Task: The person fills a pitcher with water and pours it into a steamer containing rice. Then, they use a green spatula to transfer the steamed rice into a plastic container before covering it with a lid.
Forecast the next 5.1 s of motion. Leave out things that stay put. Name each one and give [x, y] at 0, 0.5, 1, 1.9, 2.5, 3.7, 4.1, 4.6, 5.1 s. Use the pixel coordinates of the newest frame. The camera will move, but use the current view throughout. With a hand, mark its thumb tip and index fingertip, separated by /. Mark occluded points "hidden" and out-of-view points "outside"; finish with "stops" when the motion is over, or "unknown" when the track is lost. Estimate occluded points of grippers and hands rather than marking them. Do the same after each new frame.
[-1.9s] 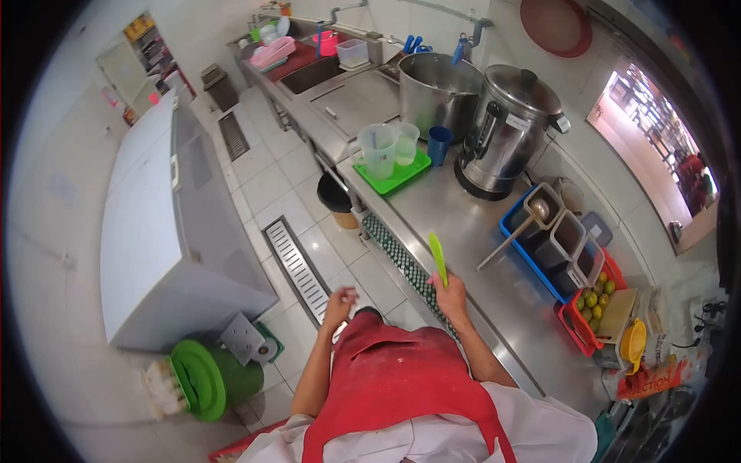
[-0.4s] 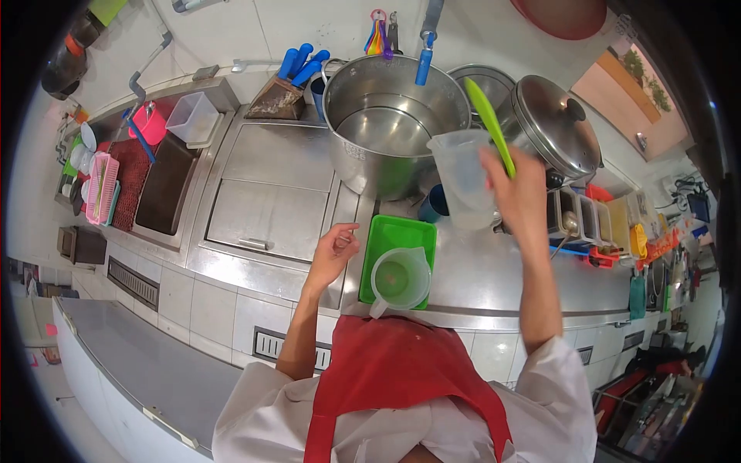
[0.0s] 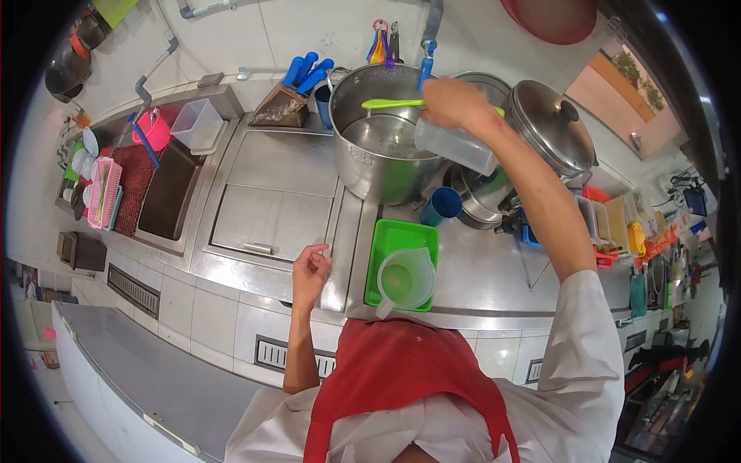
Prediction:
green plastic rice spatula: [415, 104] [453, 150] [589, 304] [573, 147] [561, 130] [654, 264] [603, 368] [601, 393] [621, 385]
clear plastic pitcher: [454, 145] [478, 182] [574, 277] [606, 133] [595, 161] [634, 243] [585, 333] [596, 365] [623, 363]
steel water boiler lid with black knob: [553, 125] [553, 125] [557, 128] [440, 107] [356, 167] [583, 93] [575, 129] [574, 140] [679, 262]
left hand: [331, 261]/[328, 248] [278, 183]/[273, 174] [576, 123]/[585, 114] [428, 121]/[420, 74] [322, 201]/[295, 155] [574, 77]/[581, 60] [571, 114]/[582, 107] [556, 107]/[572, 107] [638, 314]/[629, 308]
right hand: [427, 112]/[440, 106] [468, 162]/[472, 158] [577, 312]/[571, 315] [591, 152]/[586, 145] [570, 146]/[571, 150] [645, 263]/[641, 267] [595, 364]/[594, 356] [597, 388]/[593, 385] [620, 381]/[616, 381]

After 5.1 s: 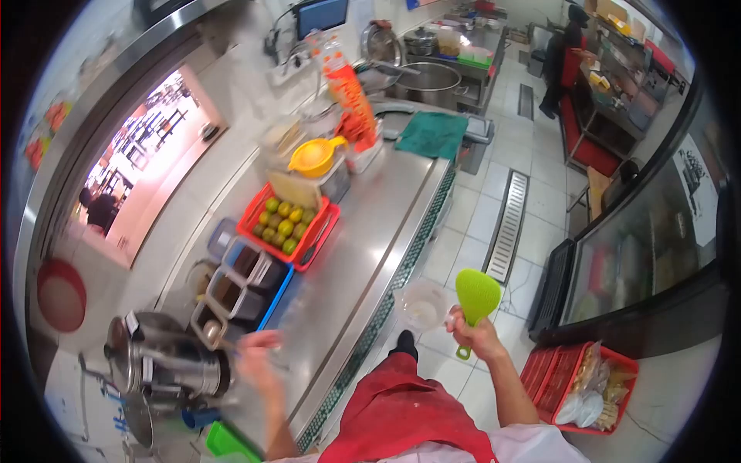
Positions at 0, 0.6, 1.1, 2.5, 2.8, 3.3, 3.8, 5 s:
green plastic rice spatula: [474, 309] [545, 158] [559, 86] [534, 28] [535, 24] [533, 18] [528, 13] [534, 13]
clear plastic pitcher: [423, 306] [514, 148] [539, 79] [527, 27] [529, 23] [528, 17] [523, 12] [532, 12]
left hand: [256, 347]/[269, 335] [488, 135]/[507, 146] [524, 72]/[537, 80] [513, 58]/[510, 63] [519, 44]/[519, 45] [520, 37]/[518, 38] [518, 32]/[518, 32] [522, 22]/[522, 23]
right hand: [457, 319]/[454, 323] [536, 155]/[530, 160] [554, 83]/[550, 87] [532, 28]/[531, 29] [532, 24]/[532, 25] [530, 18]/[530, 19] [526, 12]/[525, 13] [533, 12]/[532, 13]

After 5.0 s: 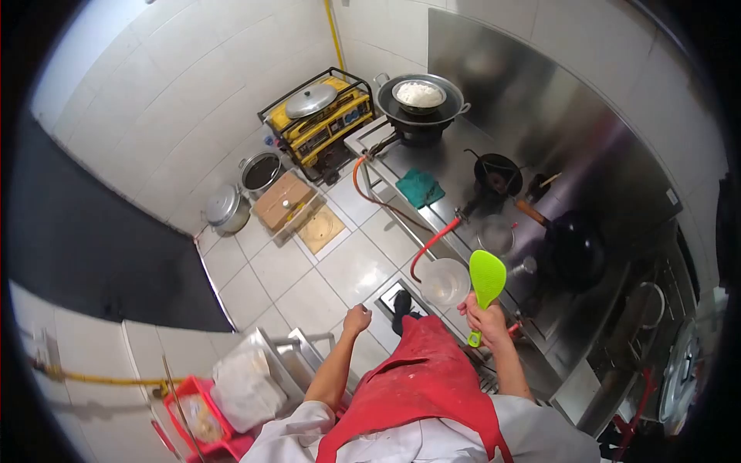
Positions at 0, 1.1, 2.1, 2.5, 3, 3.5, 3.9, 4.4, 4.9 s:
green plastic rice spatula: [484, 294] [443, 69] [430, 61] [441, 65] [443, 65] [429, 62] [432, 60] [441, 67] [434, 79]
clear plastic pitcher: [445, 282] [429, 73] [418, 66] [429, 70] [431, 70] [416, 68] [420, 66] [430, 72] [423, 80]
left hand: [369, 312]/[365, 312] [385, 74]/[384, 74] [396, 86]/[397, 87] [383, 69]/[381, 69] [383, 70]/[382, 70] [374, 71]/[374, 71] [369, 69]/[369, 69] [376, 71]/[376, 71] [390, 83]/[394, 79]
right hand: [469, 298]/[465, 304] [439, 69]/[437, 75] [424, 60]/[424, 69] [434, 63]/[435, 74] [437, 64]/[437, 74] [421, 61]/[425, 71] [424, 59]/[429, 68] [434, 65]/[439, 75] [430, 79]/[421, 85]

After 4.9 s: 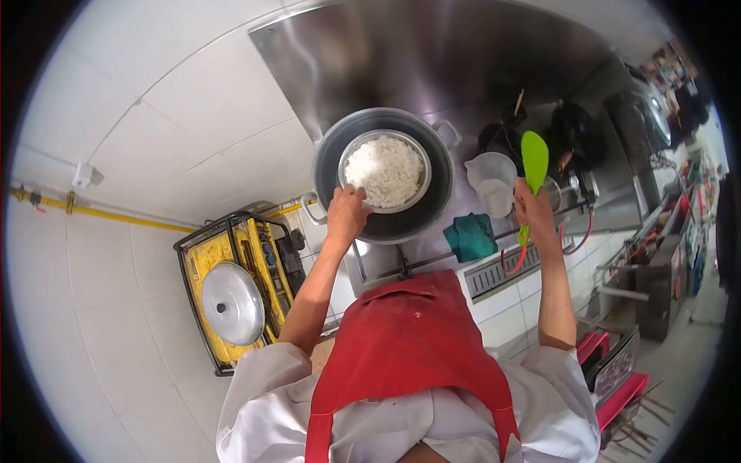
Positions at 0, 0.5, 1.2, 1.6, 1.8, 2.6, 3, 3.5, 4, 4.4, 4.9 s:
green plastic rice spatula: [531, 179] [471, 189] [524, 191] [539, 316] [556, 335] [646, 331] [663, 342] [686, 283] [691, 225] [690, 213] [700, 217]
clear plastic pitcher: [492, 183] [503, 186] [509, 173] [528, 299] [548, 321] [650, 314] [665, 329] [686, 271] [689, 217] [688, 207] [700, 212]
left hand: [367, 208]/[362, 198] [370, 217]/[366, 209] [365, 217]/[367, 208] [451, 307]/[444, 301] [448, 317]/[437, 321] [583, 277]/[572, 279] [621, 276]/[617, 274] [646, 261]/[642, 258] [650, 209]/[646, 205] [657, 187]/[655, 187] [674, 188]/[673, 189]
right hand: [519, 181]/[522, 203] [475, 198]/[480, 194] [520, 196]/[521, 195] [535, 311]/[528, 314] [553, 330]/[546, 331] [646, 326]/[643, 325] [663, 335]/[661, 334] [686, 280]/[684, 280] [691, 223]/[689, 224] [690, 211]/[688, 213] [700, 215]/[698, 214]

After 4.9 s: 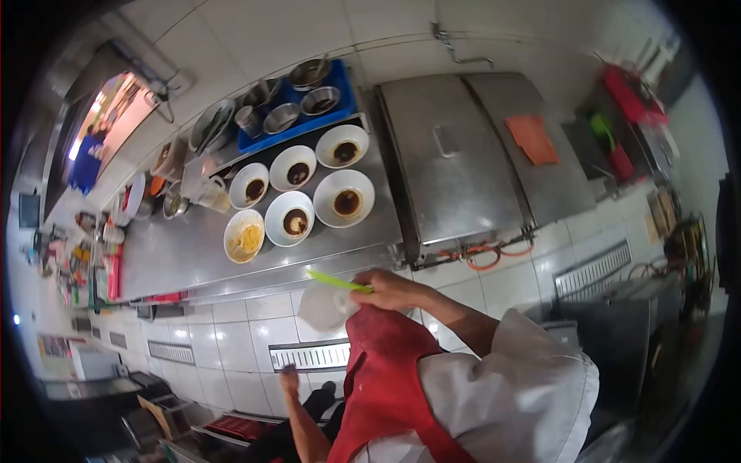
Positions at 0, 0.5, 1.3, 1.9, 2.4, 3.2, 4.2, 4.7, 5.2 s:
green plastic rice spatula: [345, 285] [533, 140] [506, 53] [508, 47] [510, 49] [527, 53] [528, 54] [549, 71] [674, 173]
clear plastic pitcher: [325, 307] [512, 151] [506, 67] [503, 65] [508, 66] [513, 65] [513, 63] [532, 74] [659, 151]
left hand: [294, 365]/[294, 362] [337, 321]/[340, 320] [457, 38]/[454, 29] [460, 32]/[454, 27] [491, 56]/[486, 55] [497, 47]/[491, 43] [450, 35]/[436, 33] [468, 57]/[452, 44] [622, 196]/[622, 197]
right hand: [354, 298]/[357, 300] [524, 138]/[522, 153] [503, 56]/[506, 62] [505, 50]/[508, 55] [507, 51]/[511, 57] [523, 55]/[526, 62] [523, 56]/[525, 63] [544, 71]/[542, 75] [671, 170]/[665, 169]

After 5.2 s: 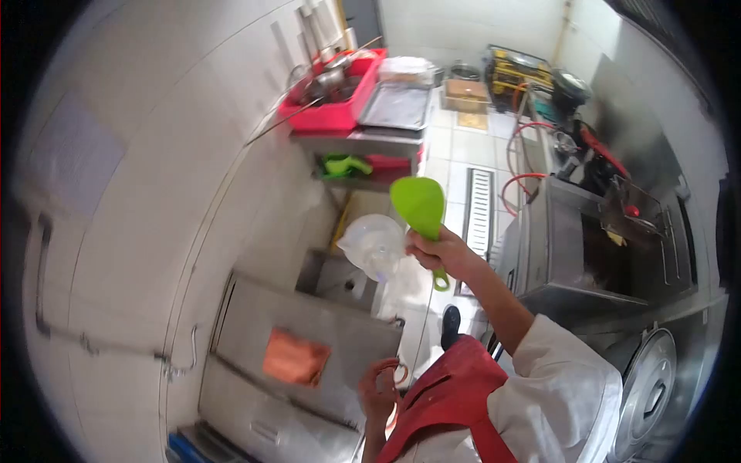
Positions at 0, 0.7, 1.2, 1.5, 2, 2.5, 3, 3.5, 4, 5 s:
green plastic rice spatula: [426, 226] [547, 140] [566, 90] [576, 77] [579, 74] [577, 72] [577, 74] [579, 69] [567, 87] [568, 94]
clear plastic pitcher: [374, 245] [527, 124] [552, 83] [565, 73] [570, 75] [571, 73] [574, 75] [584, 73] [572, 85] [567, 92]
left hand: [390, 369]/[393, 363] [464, 219]/[457, 221] [483, 119]/[480, 123] [464, 111]/[459, 114] [482, 82]/[479, 85] [528, 52]/[528, 53] [561, 69]/[558, 69] [560, 75]/[560, 74] [560, 74]/[558, 73] [563, 65]/[565, 65]
right hand: [416, 239]/[409, 242] [540, 135]/[534, 137] [561, 88]/[558, 90] [573, 75]/[570, 77] [576, 72]/[574, 76] [574, 71]/[573, 74] [574, 74]/[575, 77] [578, 69]/[579, 72] [567, 85]/[565, 85] [563, 90]/[567, 96]

